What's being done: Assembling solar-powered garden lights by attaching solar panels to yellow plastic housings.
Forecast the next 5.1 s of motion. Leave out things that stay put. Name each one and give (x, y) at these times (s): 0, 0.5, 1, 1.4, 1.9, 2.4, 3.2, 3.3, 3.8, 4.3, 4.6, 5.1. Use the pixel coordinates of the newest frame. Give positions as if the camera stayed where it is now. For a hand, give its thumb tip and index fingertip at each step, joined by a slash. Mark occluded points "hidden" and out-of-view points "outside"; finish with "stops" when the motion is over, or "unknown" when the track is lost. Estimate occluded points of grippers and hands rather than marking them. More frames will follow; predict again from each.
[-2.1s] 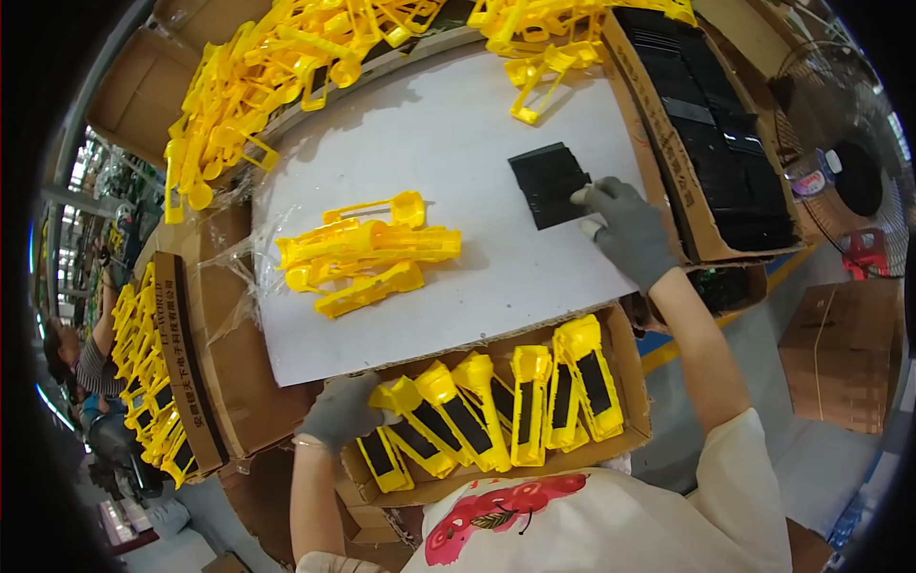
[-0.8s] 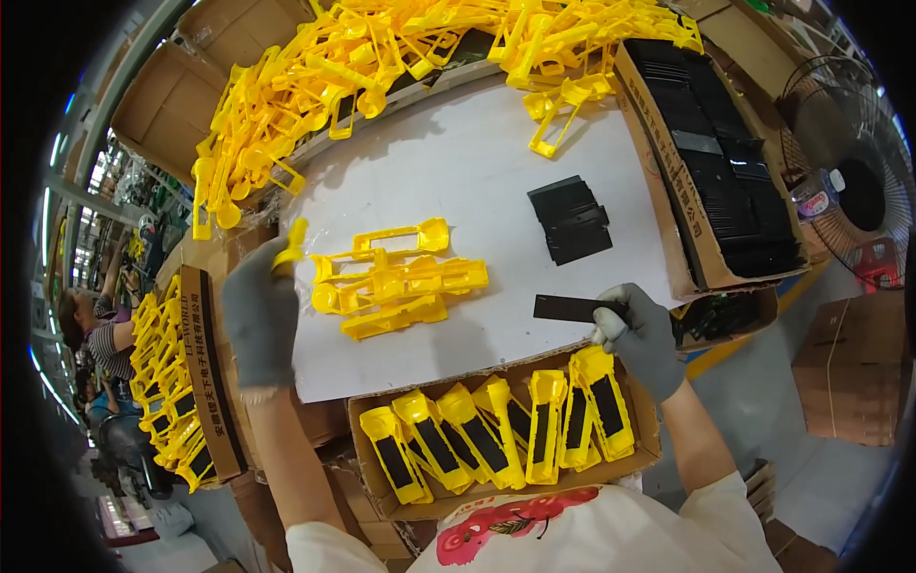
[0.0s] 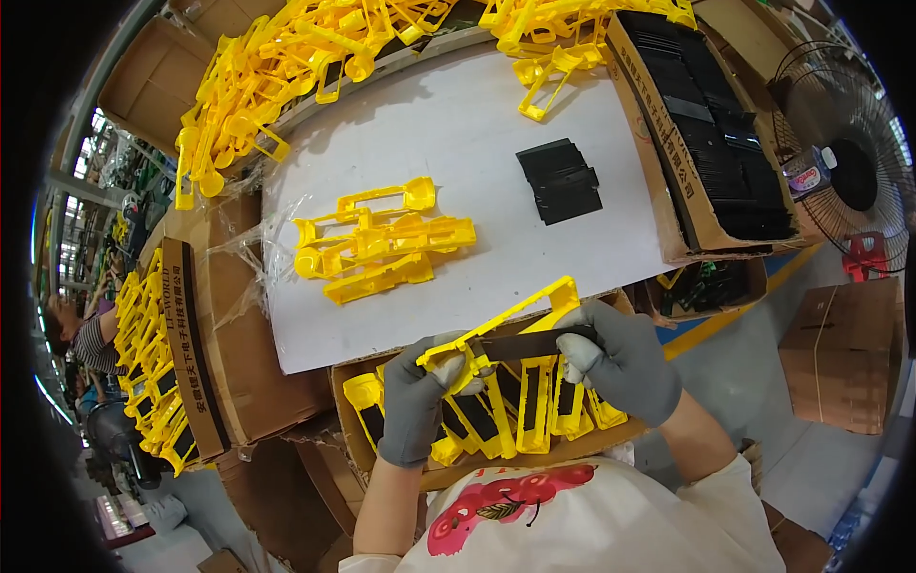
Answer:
yellow plastic housing: (498, 329) (521, 340) (495, 428) (386, 425) (394, 380) stops
yellow plastic housing: (341, 226) (341, 226) (341, 226) (341, 226) (341, 226) (299, 207) (488, 337) (490, 338) (514, 346) (505, 430) (418, 424) (437, 412)
black solar panel: (527, 345) (526, 355) (451, 402) (396, 433) (407, 401) stops
black solar panel: hidden hidden hidden hidden hidden (575, 216) (510, 344) (513, 348) (518, 359) (450, 396) (409, 416) (424, 381)
left hand: (458, 360)/(467, 339) (486, 373)/(491, 347) (482, 440)/(484, 420) (375, 432)/(380, 420) (291, 248)/(293, 215) (277, 244)/(278, 237) (449, 370)/(457, 345) (451, 372)/(459, 346) (478, 379)/(481, 355) (482, 442)/(485, 422) (394, 424)/(400, 413) (366, 231)/(333, 226)
right hand: (560, 344)/(559, 335) (546, 353)/(557, 341) (540, 425)/(550, 406) (536, 422)/(532, 372) (590, 240)/(587, 222) (597, 230)/(597, 210) (542, 346)/(541, 330) (547, 350)/(544, 334) (534, 363)/(545, 344) (547, 421)/(545, 402) (530, 414)/(531, 365) (591, 237)/(596, 219)

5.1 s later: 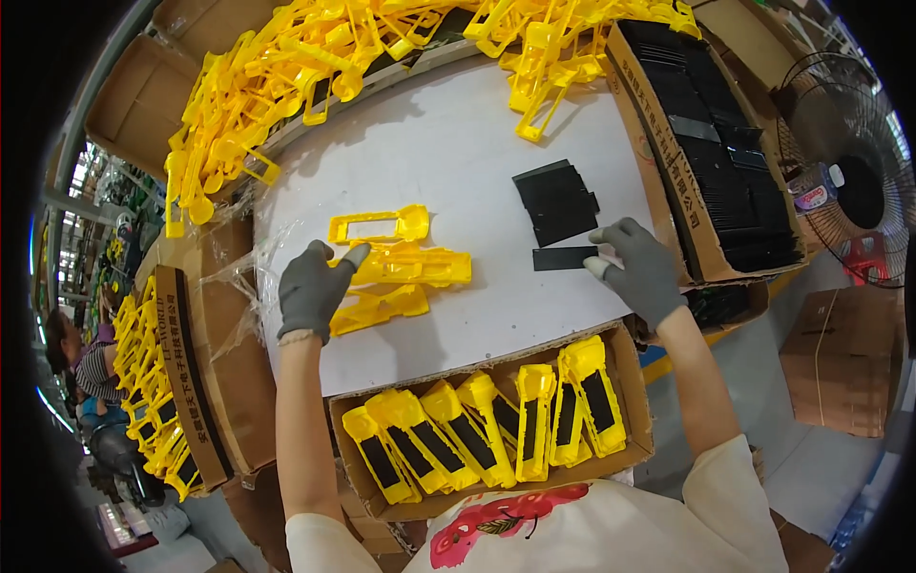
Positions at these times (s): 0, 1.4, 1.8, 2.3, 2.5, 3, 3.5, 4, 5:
yellow plastic housing: (412, 266) (493, 373) (502, 379) (499, 458) (478, 468) (454, 439) stops
yellow plastic housing: (379, 308) (379, 308) (379, 308) (379, 308) (379, 308) (379, 308) (366, 325) (471, 371) (495, 445)
black solar panel: (565, 258) (506, 384) (506, 392) (485, 416) (478, 424) (462, 443) (462, 443) (462, 443) hidden
black solar panel: hidden hidden hidden hidden hidden hidden (571, 237) (497, 381) hidden
left hand: (359, 260)/(327, 254) (450, 405)/(456, 379) (472, 408)/(474, 383) (480, 469)/(481, 451) (442, 476)/(447, 456) (411, 375)/(411, 337) (349, 326)/(365, 298) (428, 406)/(432, 373) (466, 454)/(470, 433)
right hand: (592, 266)/(598, 246) (535, 380)/(541, 365) (528, 390)/(536, 370) (533, 452)/(543, 433) (524, 476)/(526, 439) (571, 329)/(577, 311) (592, 246)/(599, 231) (521, 383)/(528, 364) (542, 431)/(541, 396)

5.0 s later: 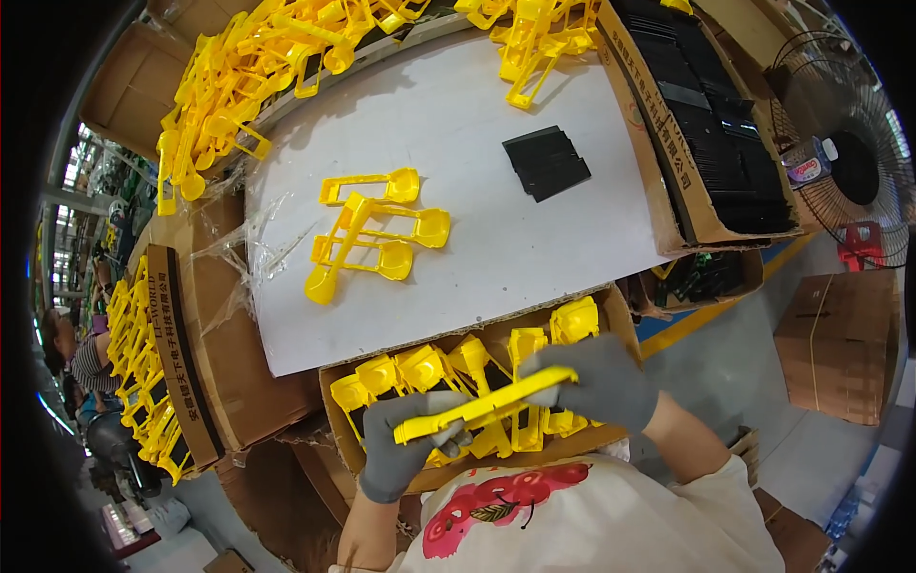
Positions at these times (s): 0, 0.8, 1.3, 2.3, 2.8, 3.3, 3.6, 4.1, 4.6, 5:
yellow plastic housing: (487, 405) (440, 413) stops
yellow plastic housing: (339, 248) (339, 248) (335, 252) (479, 340) (487, 395) (485, 423) (481, 410) stops
yellow plastic housing: (365, 255) (365, 255) (365, 255) (365, 255) (365, 255) (365, 255) (365, 255) (384, 278) (387, 306) (351, 325)
black solar panel: hidden hidden (561, 188) (485, 356) (487, 398) (488, 429) stops
black solar panel: hidden hidden hidden hidden hidden hidden hidden (554, 198) (538, 202) (531, 203)
left hand: (457, 418)/(461, 396) (339, 322)/(345, 282) (309, 293)/(316, 266) (438, 374)/(449, 347) (462, 414)/(466, 390) (463, 417)/(458, 364) (428, 349)/(427, 303) (391, 285)/(409, 277) (371, 297)/(381, 284) (305, 336)/(305, 322)
right hand: (536, 394)/(534, 356) (574, 285)/(578, 260) (586, 192)/(587, 174) (516, 354)/(529, 336) (535, 389)/(544, 341) (538, 469)/(548, 436) (561, 371)/(574, 353) (580, 208)/(579, 183) (538, 216)/(543, 190) (534, 217)/(535, 192)

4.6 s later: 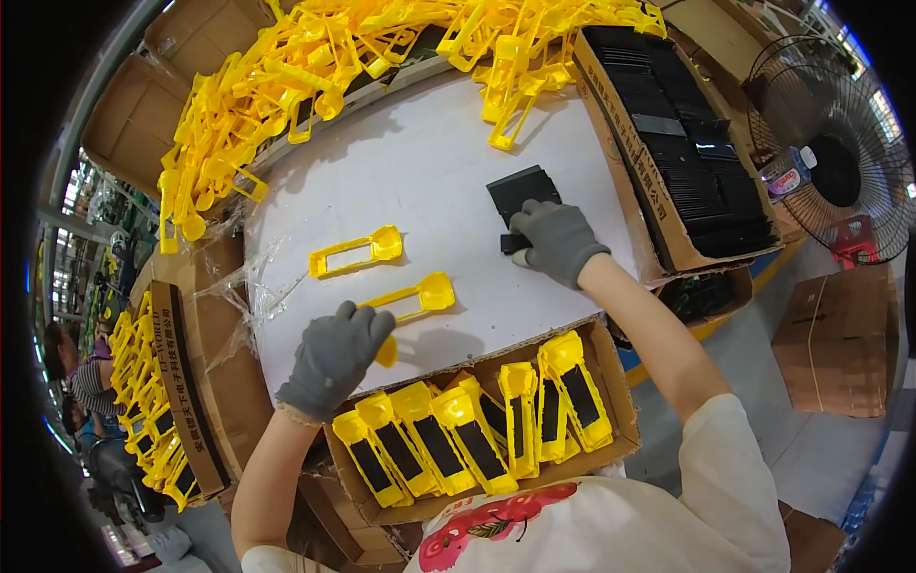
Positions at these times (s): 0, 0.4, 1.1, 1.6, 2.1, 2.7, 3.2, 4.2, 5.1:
yellow plastic housing: (381, 348) (349, 367) (459, 380) (484, 396) (484, 440) (511, 429) (519, 443) stops
yellow plastic housing: (405, 301) (405, 301) (405, 301) (405, 301) (405, 301) (405, 301) (414, 295) (484, 388) (519, 417)
black solar panel: (521, 242) (513, 244) (523, 386) (494, 409) (506, 427) (518, 446) stops
black solar panel: hidden hidden (529, 252) (529, 252) (529, 252) (529, 252) (519, 251) (498, 394) (523, 424)
left hand: (366, 340)/(375, 328) (307, 377)/(306, 364) (423, 419)/(425, 390) (449, 433)/(453, 407) (459, 455)/(462, 433) (504, 422)/(500, 367) (437, 300)/(451, 290) (449, 418)/(455, 390) (498, 420)/(489, 400)
right hand: (521, 256)/(525, 230) (517, 257)/(517, 233) (547, 364)/(544, 345) (520, 401)/(522, 384) (526, 424)/(527, 392) (562, 488)/(571, 446) (524, 257)/(522, 238) (525, 386)/(517, 370) (553, 442)/(567, 411)

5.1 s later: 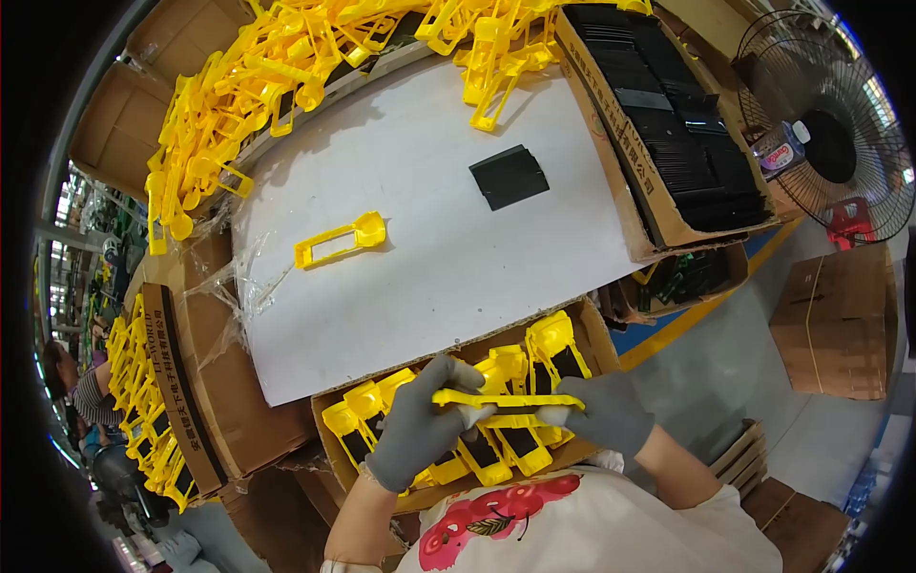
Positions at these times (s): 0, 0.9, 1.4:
yellow plastic housing: (341, 241) (315, 250) (429, 316)
black solar panel: (512, 410) (518, 392) (518, 392)
black solar panel: hidden (519, 202) (490, 340)
left hand: (486, 406)/(476, 386) (357, 236)/(365, 225) (381, 338)/(382, 317)
right hand: (544, 427)/(558, 395) (547, 207)/(547, 189) (519, 334)/(522, 320)

